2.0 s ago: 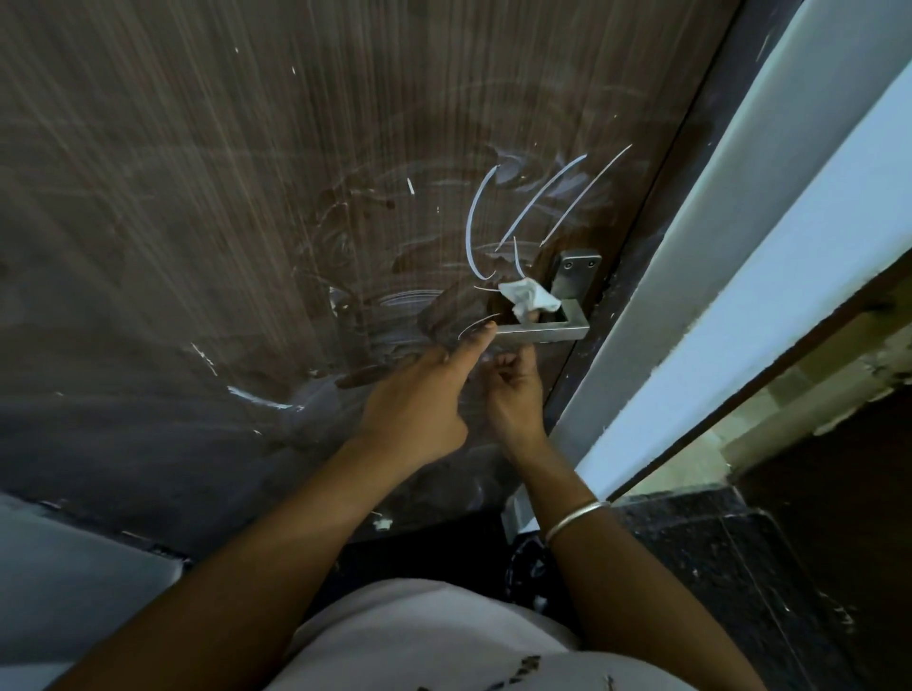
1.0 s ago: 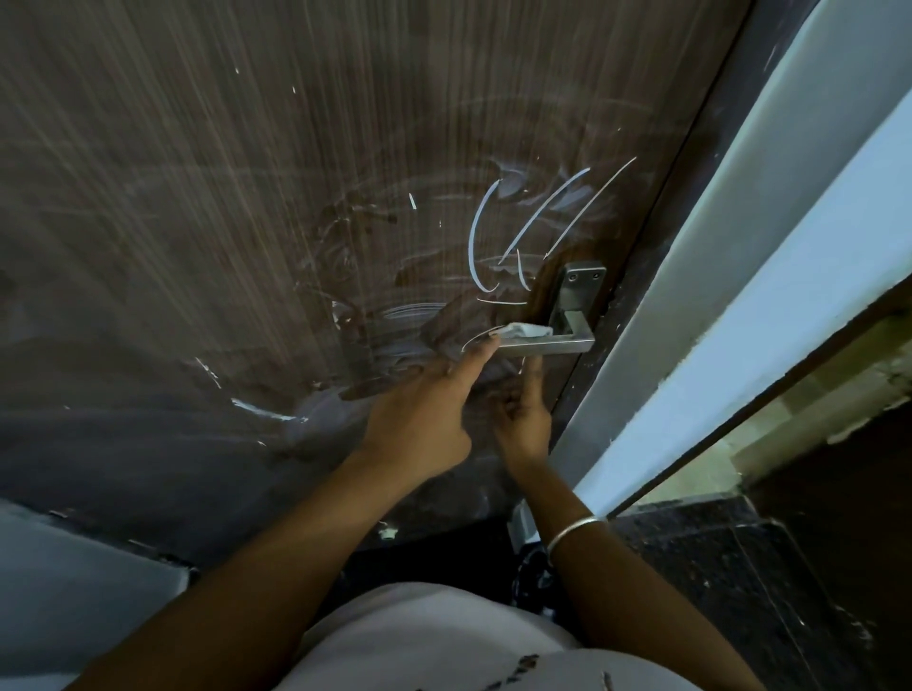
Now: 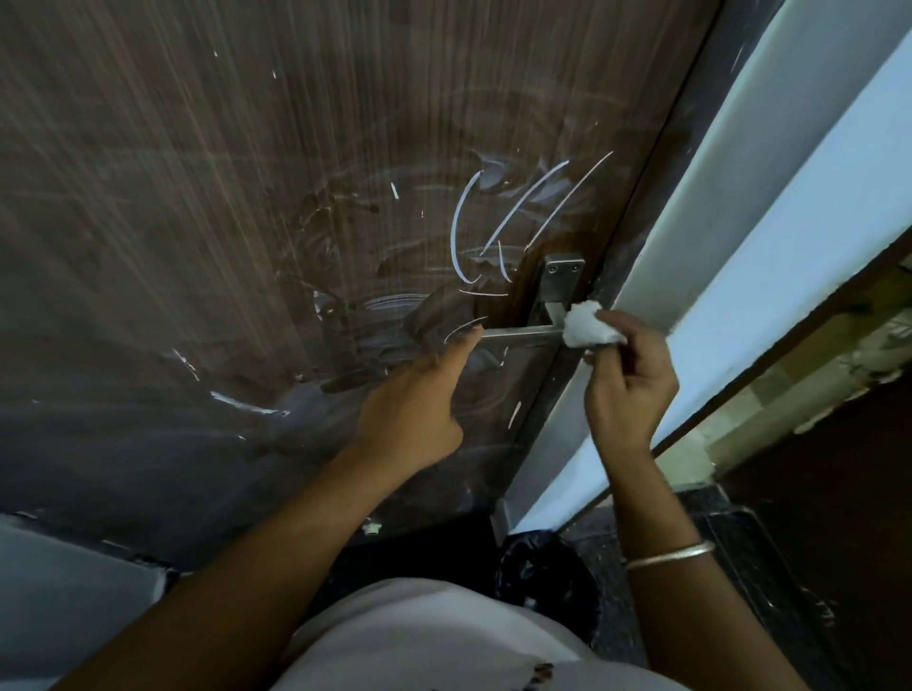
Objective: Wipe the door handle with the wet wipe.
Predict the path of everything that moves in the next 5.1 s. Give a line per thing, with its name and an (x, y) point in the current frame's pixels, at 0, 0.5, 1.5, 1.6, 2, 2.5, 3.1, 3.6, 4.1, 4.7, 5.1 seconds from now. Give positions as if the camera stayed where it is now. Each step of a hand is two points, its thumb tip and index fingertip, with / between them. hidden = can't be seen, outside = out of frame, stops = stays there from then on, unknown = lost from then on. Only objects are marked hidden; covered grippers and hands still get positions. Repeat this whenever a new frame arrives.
white wet wipe: (587, 326) (526, 321) hidden hidden hidden (498, 324) (509, 324) (518, 324) (512, 319) (493, 321) (538, 304)
left hand: (448, 413)/(478, 314) (443, 416)/(475, 316) (444, 412)/(475, 313) (444, 411)/(475, 313) (457, 413)/(468, 316) (449, 405)/(448, 318) (447, 411)/(441, 352) (454, 403)/(451, 344) (483, 416)/(490, 329) (476, 415)/(484, 347) (476, 407)/(484, 342)
right hand: (608, 335)/(598, 314) (539, 320)/(527, 304) (519, 325)/(518, 313) (512, 323)/(511, 310) (476, 324)/(487, 313) (492, 317)/(506, 322) (450, 312)/(460, 317) (506, 341)/(500, 310) (516, 310)/(522, 315) (493, 320)/(474, 322) (549, 296)/(541, 277)

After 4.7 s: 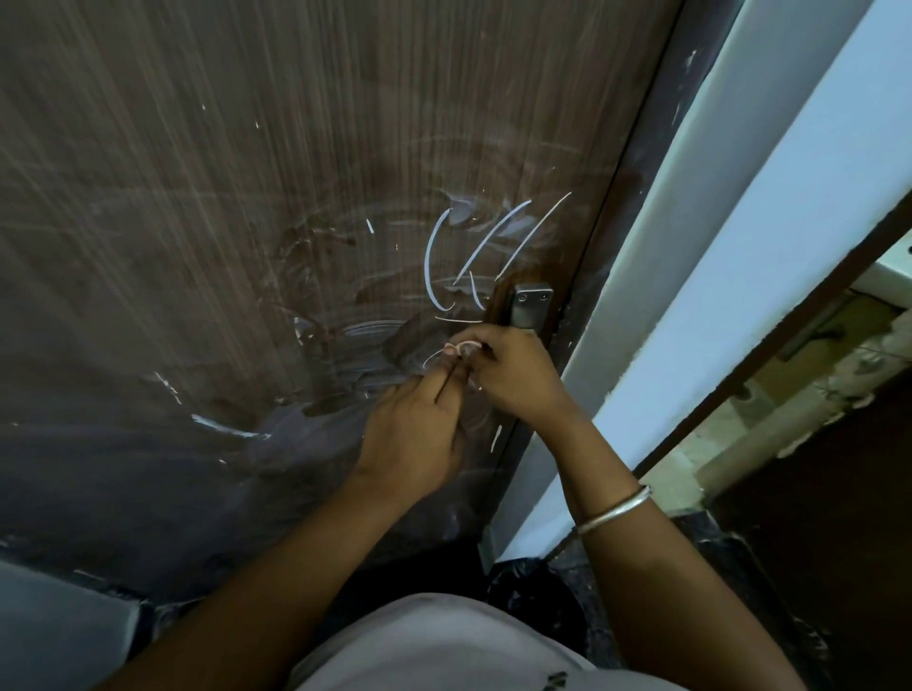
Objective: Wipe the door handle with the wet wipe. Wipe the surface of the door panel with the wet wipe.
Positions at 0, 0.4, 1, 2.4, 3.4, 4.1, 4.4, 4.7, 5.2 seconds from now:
white wet wipe: (466, 346) (509, 330) (597, 208) (508, 204) (462, 184) (320, 242) (350, 229) (355, 296) (431, 248)
left hand: (450, 437)/(458, 371) (449, 429)/(457, 366) (451, 408)/(465, 344) (442, 405)/(443, 339) (357, 372)/(347, 316) (335, 383)/(319, 324) (317, 386)/(301, 324) (304, 386)/(288, 328) (327, 386)/(313, 325)
right hand: (465, 345)/(448, 347) (519, 323)/(512, 305) (585, 239)/(607, 205) (511, 231)/(513, 203) (463, 207)/(462, 188) (335, 270)/(327, 240) (363, 250)/(358, 226) (364, 312)/(359, 292) (436, 272)/(434, 250)

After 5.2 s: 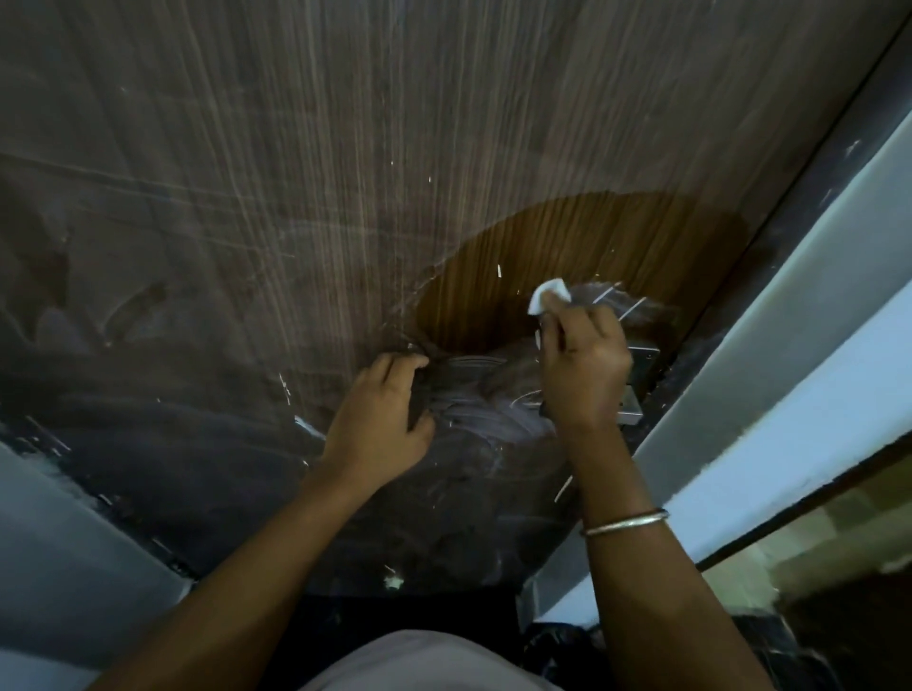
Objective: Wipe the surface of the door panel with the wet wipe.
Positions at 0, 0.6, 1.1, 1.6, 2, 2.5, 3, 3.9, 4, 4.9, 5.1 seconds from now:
white wet wipe: (549, 296) (546, 318) (630, 303) (666, 309) (647, 328) (605, 342) (557, 352) (468, 336) (431, 341) (452, 369) (453, 372)
left hand: (431, 411)/(426, 353) (473, 406)/(473, 348) (487, 405)/(486, 350) (472, 400)/(468, 344) (468, 399)/(466, 346) (460, 402)/(455, 347) (449, 402)/(439, 346) (407, 417)/(388, 373) (410, 419)/(393, 373) (418, 425)/(406, 380) (426, 422)/(412, 373)
right hand: (549, 319)/(551, 299) (552, 339)/(553, 320) (625, 320)/(628, 307) (657, 317)/(662, 308) (643, 331)/(645, 328) (601, 346)/(606, 345) (552, 361)/(554, 359) (468, 341)/(476, 340) (438, 353)/(439, 343) (452, 403)/(453, 371) (419, 440)/(450, 377)

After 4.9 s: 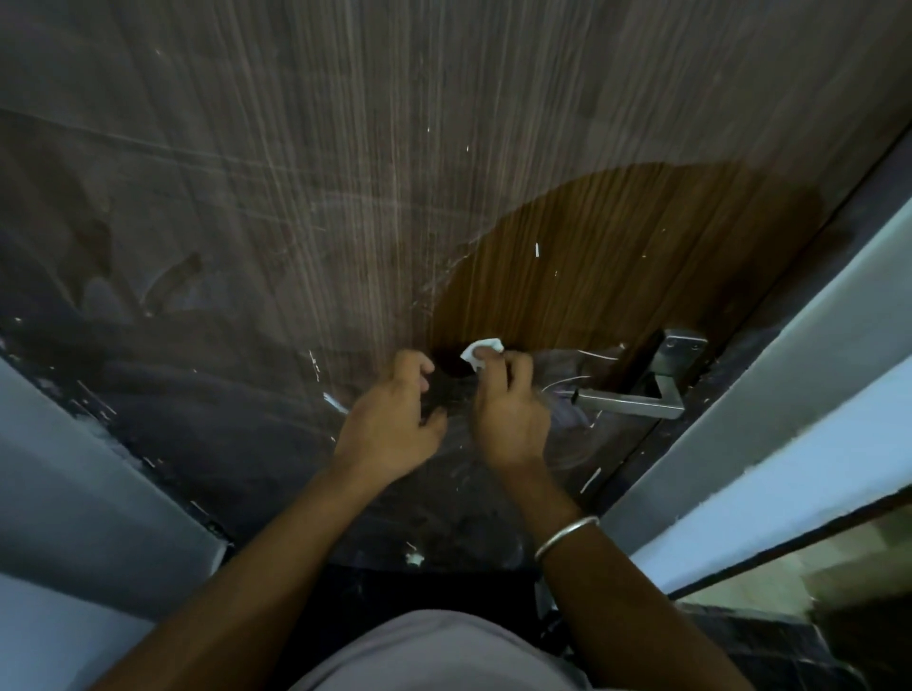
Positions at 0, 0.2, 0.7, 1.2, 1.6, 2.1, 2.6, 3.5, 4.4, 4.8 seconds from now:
white wet wipe: (482, 352) (482, 355) (609, 365) (599, 352) (615, 363) (582, 380) (530, 375) (462, 382) (464, 399) (559, 401)
left hand: (445, 408)/(434, 361) (453, 404)/(441, 354) (471, 407)/(462, 356) (478, 414)/(471, 361) (481, 418)/(474, 368) (473, 424)/(468, 373) (460, 422)/(456, 370) (448, 423)/(441, 374) (454, 428)/(445, 372) (461, 440)/(452, 381)
right hand: (480, 387)/(483, 354) (445, 422)/(479, 360) (521, 397)/(594, 375) (516, 393)/(578, 351) (546, 404)/(594, 377) (512, 421)/(564, 381) (476, 433)/(524, 376) (459, 460)/(461, 387) (479, 461)/(466, 400) (494, 457)/(549, 402)

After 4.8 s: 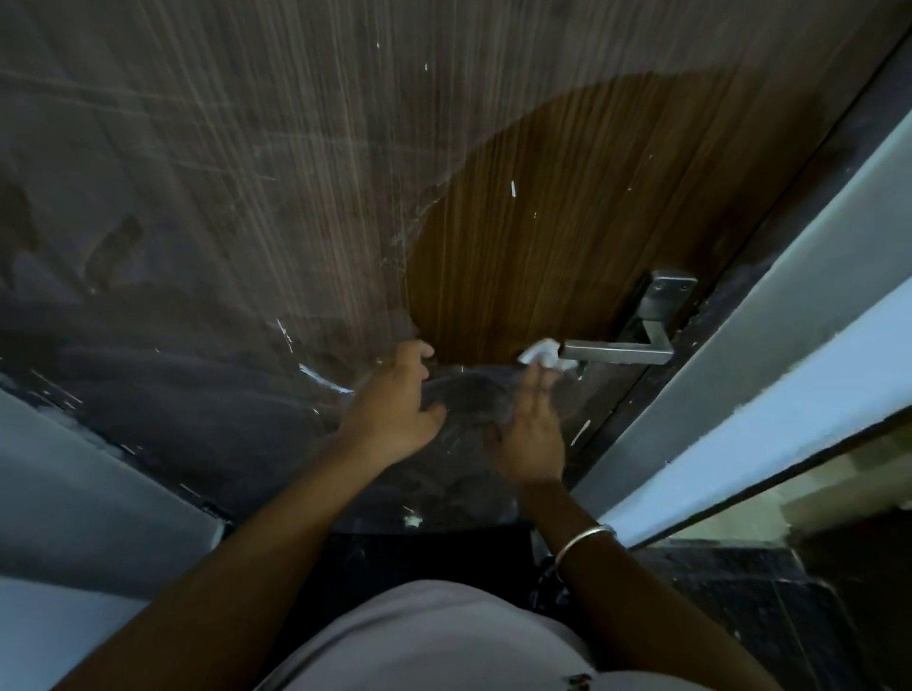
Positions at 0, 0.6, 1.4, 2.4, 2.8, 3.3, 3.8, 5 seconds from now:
white wet wipe: (546, 355) (600, 366) (661, 361) (577, 378) (587, 378) (493, 366) (431, 323) (430, 166)
left hand: (445, 402)/(432, 342) (462, 405)/(452, 344) (522, 410)/(524, 349) (471, 415)/(466, 362) (429, 415)/(420, 361) (411, 414)/(399, 361) (402, 416)/(387, 360) (432, 359)/(407, 307)
right hand: (482, 417)/(535, 357) (523, 404)/(587, 358) (578, 402)/(642, 359) (507, 419)/(562, 370) (504, 417)/(579, 377) (452, 444)/(487, 366) (451, 392)/(432, 329) (412, 280)/(420, 171)

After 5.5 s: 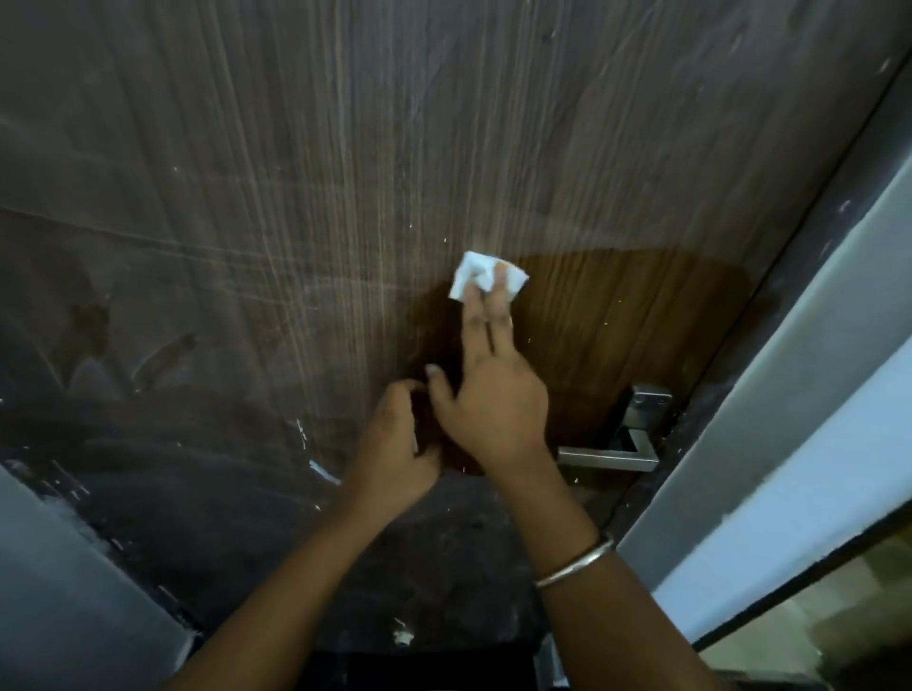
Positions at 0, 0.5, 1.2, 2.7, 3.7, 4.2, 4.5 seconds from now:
white wet wipe: (487, 278) (634, 272) (713, 316) (664, 379) (660, 430) (646, 449) (685, 409)
left hand: (448, 438)/(433, 386) (479, 440)/(471, 380) (515, 438)/(505, 380) (546, 461)/(539, 402) (562, 470)/(560, 413) (571, 476)/(570, 416) (557, 481)/(551, 421)
right hand: (432, 362)/(478, 276) (554, 323)/(634, 262) (647, 346)/(724, 306) (665, 382)/(682, 386) (653, 429)/(648, 447) (632, 446)/(622, 478) (686, 421)/(689, 429)

